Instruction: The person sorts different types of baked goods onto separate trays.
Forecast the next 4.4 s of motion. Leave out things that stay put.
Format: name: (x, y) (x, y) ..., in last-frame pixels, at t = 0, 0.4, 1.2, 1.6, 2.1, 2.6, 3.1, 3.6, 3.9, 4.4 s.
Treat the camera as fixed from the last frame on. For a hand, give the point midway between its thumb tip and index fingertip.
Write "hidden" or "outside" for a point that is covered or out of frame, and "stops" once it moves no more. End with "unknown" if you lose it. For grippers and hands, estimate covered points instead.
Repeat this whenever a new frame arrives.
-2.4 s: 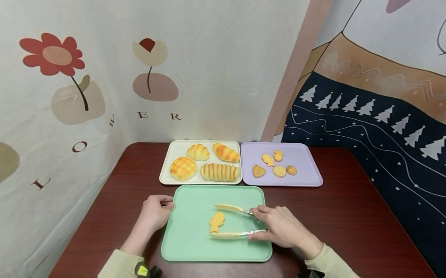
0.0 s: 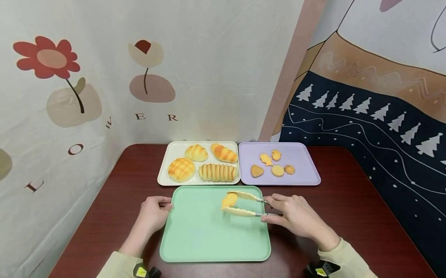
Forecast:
yellow fish-shaped cookie: (229, 201) (240, 188) (260, 173) (266, 166) (275, 161) (284, 157) (290, 156) (295, 156) stops
metal tongs with cream-yellow tips: (256, 207) (266, 196) (282, 183) (288, 178) (296, 174) (302, 171) (308, 170) stops
right hand: (256, 212) (267, 201) (284, 187) (289, 181) (297, 178) (304, 175) (307, 173) (309, 173) stops

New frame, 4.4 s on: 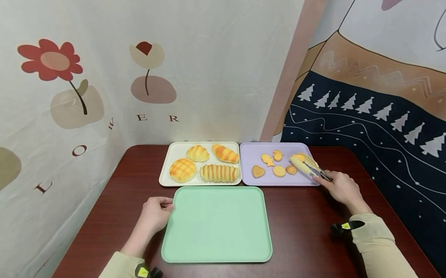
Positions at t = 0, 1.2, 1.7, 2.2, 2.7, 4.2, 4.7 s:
metal tongs with cream-yellow tips: (313, 170) (315, 168) (311, 171) (302, 177) (298, 187) (306, 214) (306, 216)
right hand: (313, 174) (315, 174) (311, 175) (304, 182) (298, 190) (306, 217) (306, 220)

